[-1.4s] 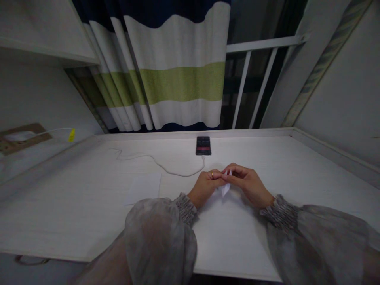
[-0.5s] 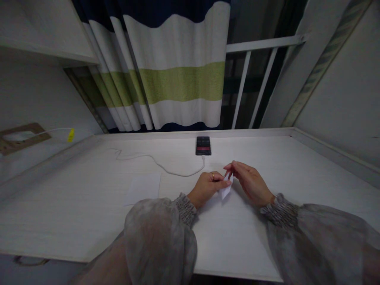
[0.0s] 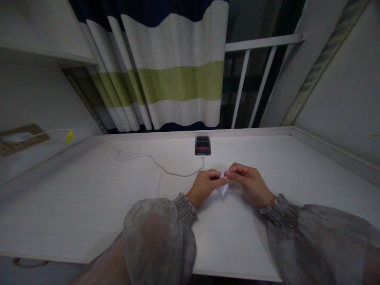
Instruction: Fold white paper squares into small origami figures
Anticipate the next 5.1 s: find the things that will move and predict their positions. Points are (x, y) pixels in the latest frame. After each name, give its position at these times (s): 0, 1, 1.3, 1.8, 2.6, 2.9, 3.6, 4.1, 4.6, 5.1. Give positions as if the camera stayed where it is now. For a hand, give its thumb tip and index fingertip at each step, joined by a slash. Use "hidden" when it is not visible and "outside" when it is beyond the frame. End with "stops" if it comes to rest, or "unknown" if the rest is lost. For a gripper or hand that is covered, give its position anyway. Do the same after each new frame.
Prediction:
white paper origami crane: (223, 184) (222, 182) (222, 182) (222, 176) (226, 174) (222, 171) (219, 172) (224, 181) stops
left hand: (231, 180)/(227, 181) (228, 177)/(225, 178) (229, 177)/(226, 180) (226, 175)/(218, 180) (228, 175)/(226, 172) (223, 170)/(222, 171) (225, 172)/(224, 174) (229, 177)/(230, 182) (231, 179)/(230, 183) (231, 180)/(229, 179)
right hand: (225, 173)/(228, 177) (222, 174)/(226, 176) (224, 172)/(226, 176) (223, 171)/(225, 174) (228, 173)/(226, 169) (225, 174)/(223, 171) (225, 175)/(231, 162) (232, 172)/(231, 169) (231, 176)/(232, 171) (230, 176)/(232, 175)

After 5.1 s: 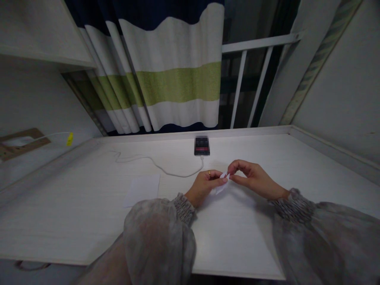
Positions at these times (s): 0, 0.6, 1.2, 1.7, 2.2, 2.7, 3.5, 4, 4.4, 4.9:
white paper origami crane: (223, 181) (222, 178) (221, 178) (221, 175) (222, 175) (222, 174) (222, 177) (222, 175) (223, 175) (226, 170)
left hand: (230, 180)/(228, 179) (230, 180)/(226, 180) (230, 178)/(227, 176) (228, 175)/(225, 173) (228, 176)/(227, 174) (227, 175)/(227, 174) (229, 179)/(226, 176) (229, 178)/(218, 173) stops

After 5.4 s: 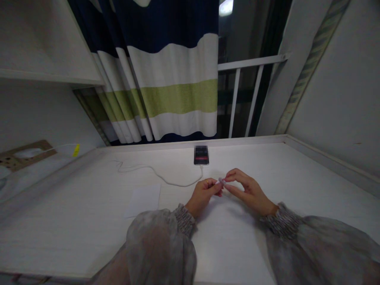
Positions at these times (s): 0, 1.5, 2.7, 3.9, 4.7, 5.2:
white paper origami crane: (221, 182) (224, 191) stops
left hand: (226, 185)/(222, 190) (226, 189)/(222, 198) (223, 186)/(220, 194) (221, 187)/(218, 195) (222, 186)/(220, 194) (222, 184)/(220, 185)
right hand: (227, 184)/(223, 184) (224, 187)/(227, 197) (223, 183)/(228, 195) (226, 183)/(233, 197) stops

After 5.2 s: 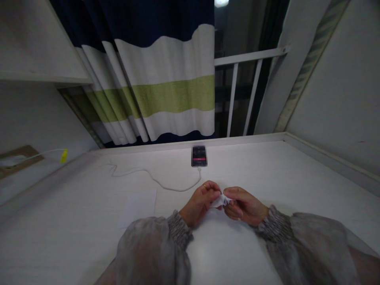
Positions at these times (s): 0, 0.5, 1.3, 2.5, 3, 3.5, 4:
white paper origami crane: (221, 200) (222, 194) (221, 196) (221, 196) (221, 194) stops
right hand: (224, 192)/(232, 206) (225, 182)/(229, 194) (228, 191)/(218, 183) (227, 190)/(220, 187) (229, 187)/(222, 184) (230, 185)/(222, 183) (229, 185)/(227, 192)

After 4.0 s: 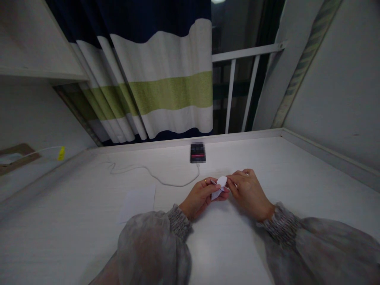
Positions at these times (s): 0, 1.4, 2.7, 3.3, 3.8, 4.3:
white paper origami crane: (220, 186) (220, 188) (217, 188) (210, 178) (211, 176) (221, 180)
left hand: (223, 187)/(221, 186) (222, 187)/(221, 187) (221, 185)/(220, 185) (213, 178)/(211, 176) (215, 179)/(212, 174) (211, 182)/(203, 171)
right hand: (227, 179)/(225, 186) (226, 177)/(223, 182) (222, 183)/(218, 179) (224, 181)/(219, 175) (211, 186)/(212, 189) (222, 179)/(224, 187)

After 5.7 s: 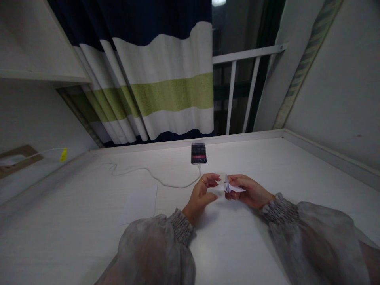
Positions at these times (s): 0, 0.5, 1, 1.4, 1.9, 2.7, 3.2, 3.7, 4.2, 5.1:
white paper origami crane: (226, 186) (225, 190) (221, 184) (220, 186) (216, 190) stops
left hand: (220, 193)/(220, 180) (224, 188)/(222, 198) (223, 185)/(221, 193) (222, 183)/(218, 186) (221, 183)/(215, 183) (222, 186)/(217, 183) (221, 185)/(216, 182) (221, 186)/(217, 185) (220, 186)/(217, 185) (221, 186)/(221, 187)
right hand: (228, 183)/(234, 190) (227, 179)/(227, 184) (227, 181)/(219, 175) (226, 183)/(218, 178) (222, 186)/(216, 183) (222, 186)/(219, 185) (223, 185)/(216, 183) (223, 184)/(217, 182) stops

